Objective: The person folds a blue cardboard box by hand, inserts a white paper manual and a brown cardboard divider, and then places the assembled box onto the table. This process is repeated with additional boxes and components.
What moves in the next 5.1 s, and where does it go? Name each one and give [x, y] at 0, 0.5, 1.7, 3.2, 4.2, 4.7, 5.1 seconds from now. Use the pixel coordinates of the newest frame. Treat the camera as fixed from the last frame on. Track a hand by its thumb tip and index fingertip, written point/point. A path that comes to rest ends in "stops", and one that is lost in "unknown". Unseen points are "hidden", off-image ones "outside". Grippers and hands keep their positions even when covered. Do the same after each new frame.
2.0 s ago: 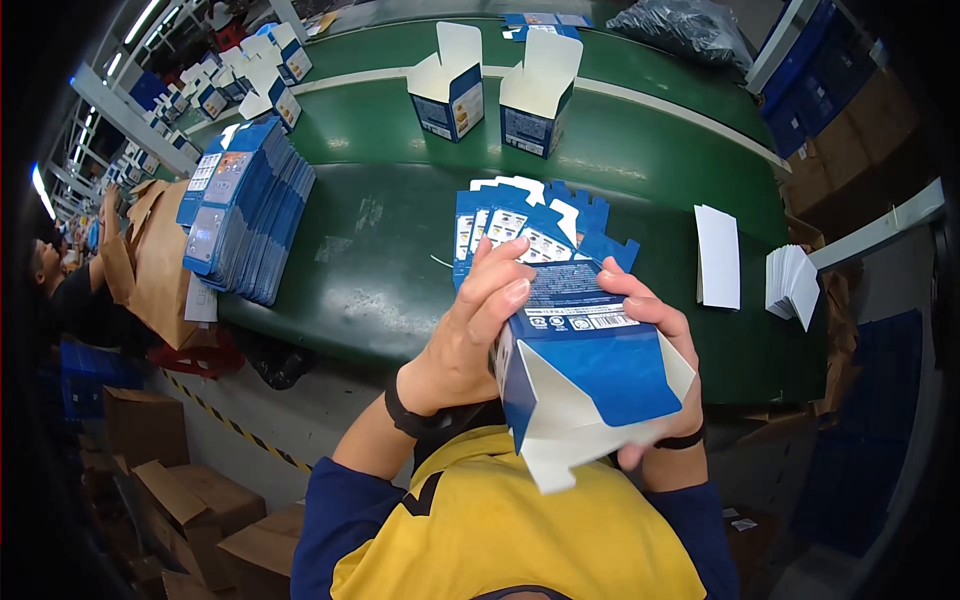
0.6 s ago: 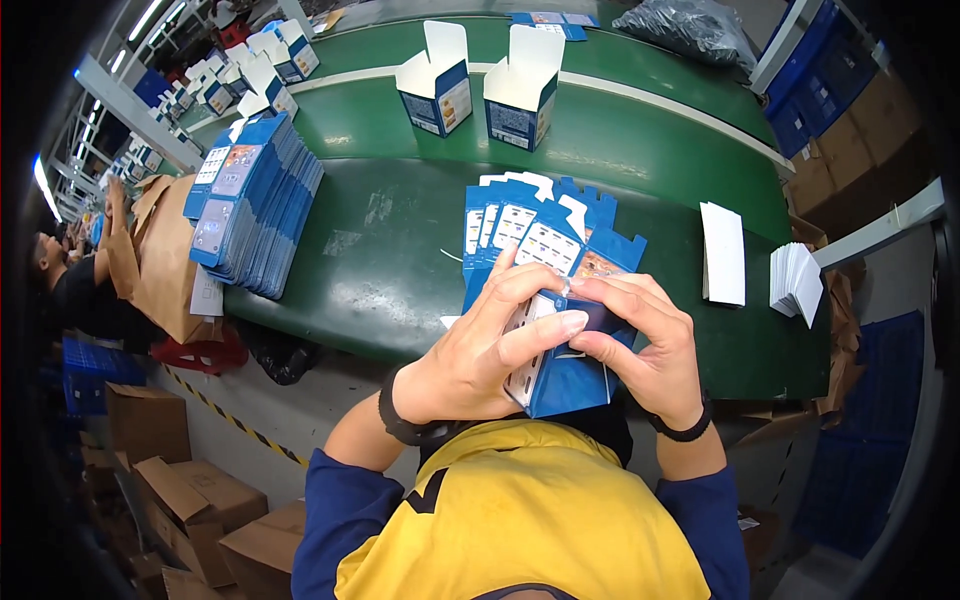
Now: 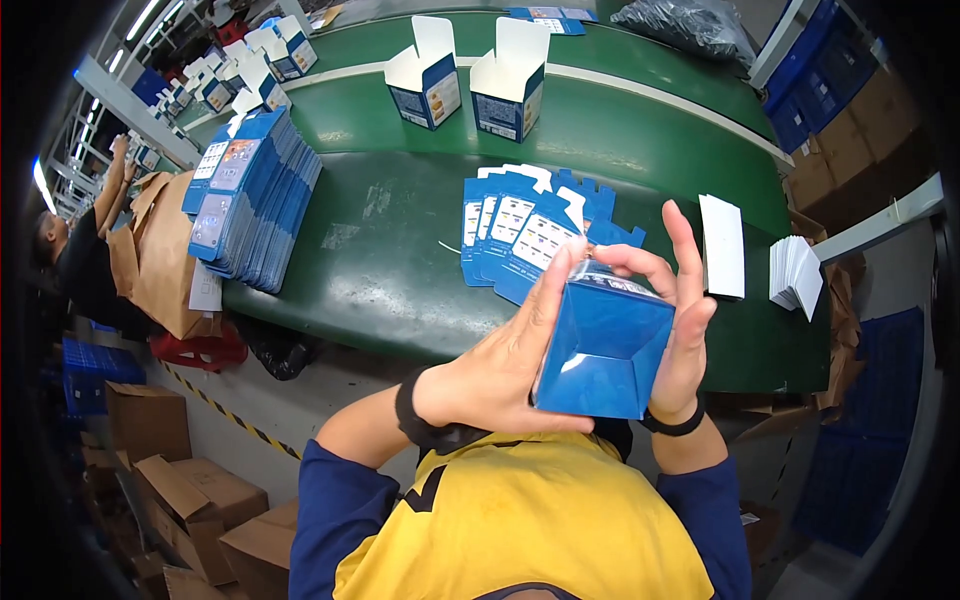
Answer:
blue cardboard box: [603, 342] [598, 273] [501, 86] stops
blue cardboard box: [552, 244] hidden [557, 269] [629, 315] [622, 345] [646, 334] [605, 245]
left hand: [584, 393]/[578, 258] [570, 320]/[597, 333] [532, 243]/[502, 209] [562, 363]/[586, 339] [565, 361]/[598, 296] [582, 400]/[592, 268] [574, 342]/[587, 352]
right hand: [726, 303]/[661, 208] [670, 252]/[623, 206] [587, 334]/[587, 309] [612, 345]/[631, 273] [585, 365]/[587, 295] [683, 269]/[674, 213] [726, 284]/[686, 204]

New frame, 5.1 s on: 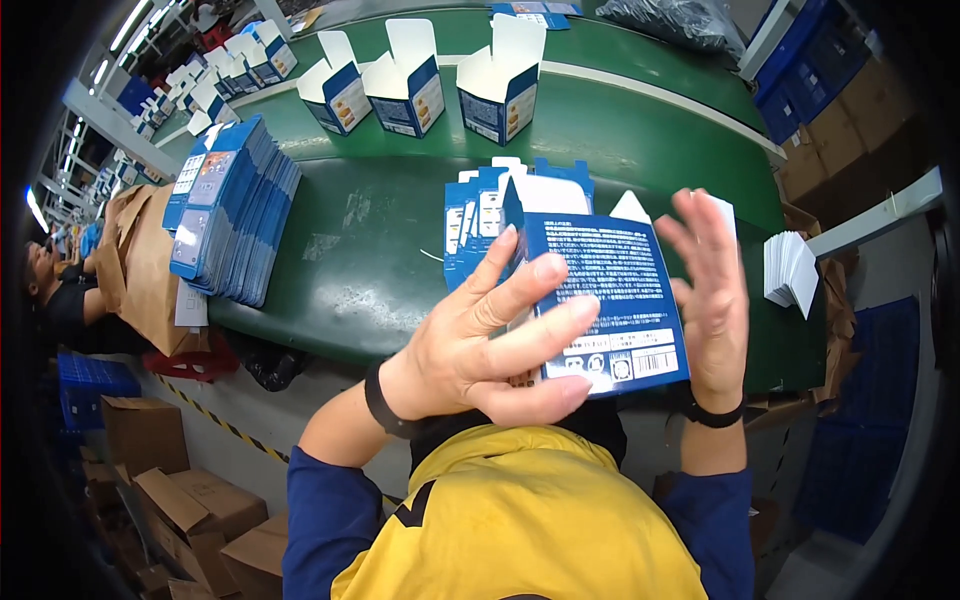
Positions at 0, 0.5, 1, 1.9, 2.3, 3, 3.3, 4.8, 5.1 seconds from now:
blue cardboard box: [597, 292] [592, 72] [506, 78] stops
blue cardboard box: [537, 183] [537, 183] [532, 207] [438, 362] [547, 340] [595, 341] [576, 342] [611, 372] [595, 371]
left hand: [563, 360]/[577, 377] [512, 250]/[495, 192] [515, 235]/[485, 193] [537, 323]/[548, 237] [550, 356]/[537, 253] [546, 377]/[580, 379] [544, 376]/[562, 345] [577, 351]/[582, 310] [570, 417]/[560, 279]
right hand: [726, 298]/[679, 208] [590, 122]/[642, 72] [580, 252]/[611, 212] [579, 411]/[678, 238] [599, 438]/[713, 231] [758, 402]/[657, 238] [619, 372]/[672, 243] [689, 302]/[651, 234] [657, 287]/[647, 223]

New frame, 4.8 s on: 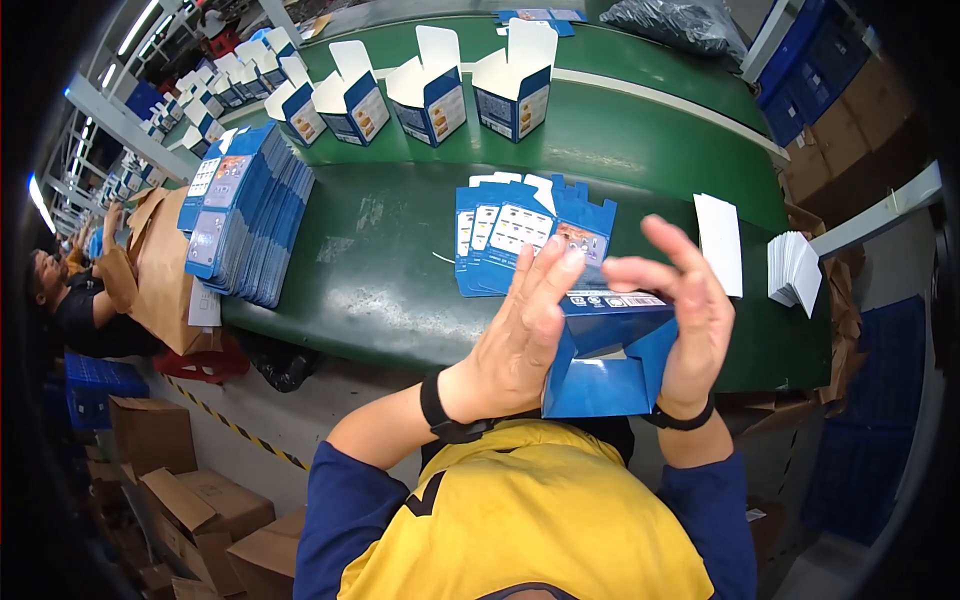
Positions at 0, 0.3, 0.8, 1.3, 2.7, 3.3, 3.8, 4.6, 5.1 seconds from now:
blue cardboard box: [605, 352] [593, 355] [615, 303] [662, 192] [654, 192] stops
white and brown cardboard divider: hidden hidden hidden hidden [595, 348] [614, 340] [604, 345] [623, 317] [620, 293]
left hand: [580, 344]/[581, 301] [573, 408]/[563, 276] [567, 338]/[605, 359] [534, 365]/[555, 308] [580, 352]/[570, 345] [586, 353]/[600, 342] [571, 335]/[571, 305] [580, 311]/[582, 290] [564, 309]/[563, 293]
right hand: [681, 293]/[647, 232] [653, 281]/[645, 222] [670, 306]/[622, 256] [660, 248]/[691, 193] [620, 354]/[652, 344] [618, 344]/[647, 336] [653, 373]/[651, 348] [788, 302]/[803, 283] [805, 290]/[809, 291]

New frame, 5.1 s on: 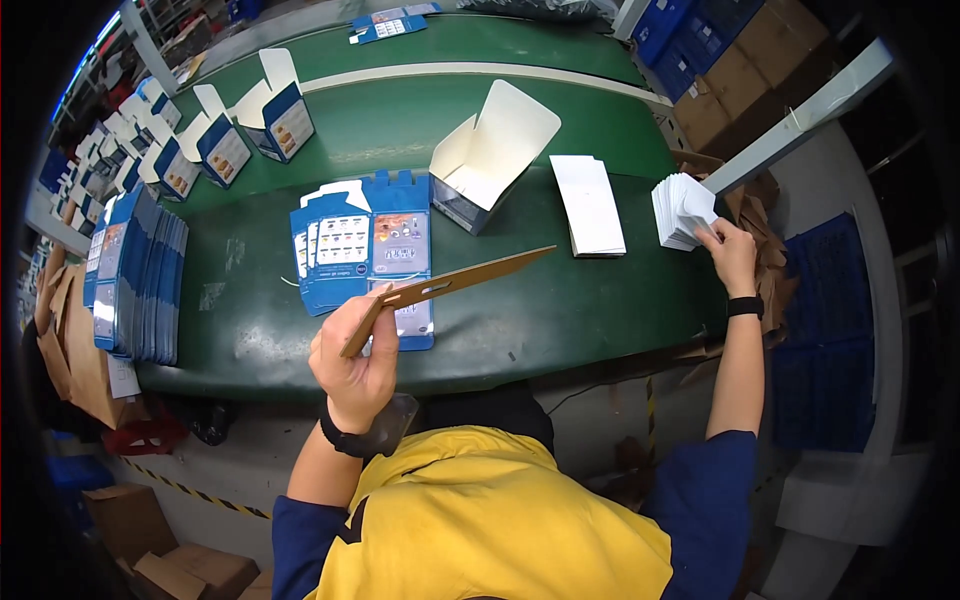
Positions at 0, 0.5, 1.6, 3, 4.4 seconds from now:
white and brown cardboard divider: [442, 285] [458, 274] [438, 367] [456, 323] [544, 114]
white paper manual: [693, 207] [613, 302] hidden hidden [523, 186]
left hand: [386, 315]/[375, 299] [412, 302]/[404, 280] [408, 365]/[402, 352] [420, 305]/[395, 317] [463, 214]/[470, 122]
right hand: [702, 231]/[708, 232] [659, 304]/[661, 268] [490, 336]/[485, 301] [484, 404]/[447, 259] [524, 141]/[537, 72]

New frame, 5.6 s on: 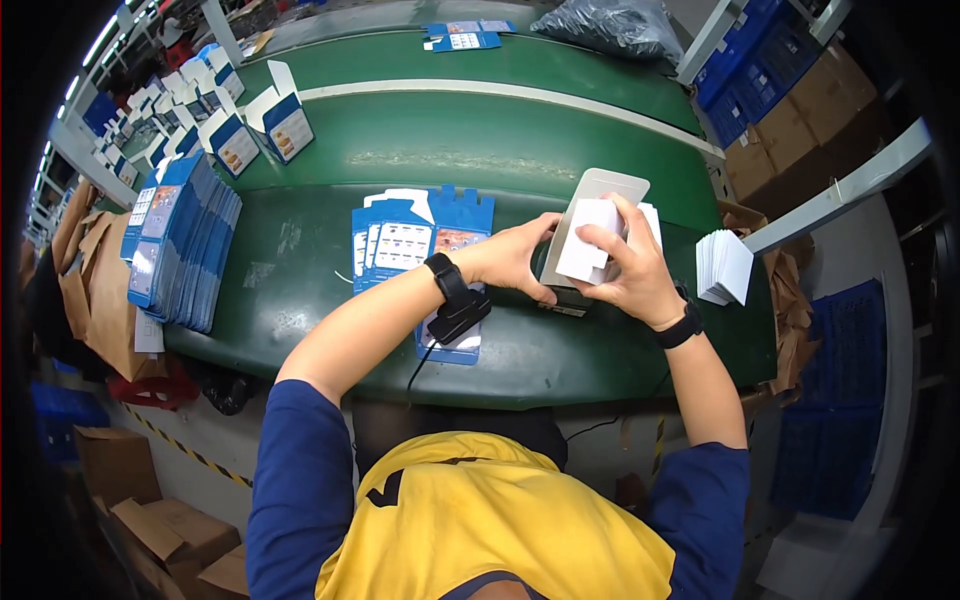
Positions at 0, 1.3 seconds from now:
blue cardboard box: [585, 252] [600, 265]
white and brown cardboard divider: [593, 240] [633, 249]
right hand: [578, 281]/[584, 230] [616, 286]/[632, 231]

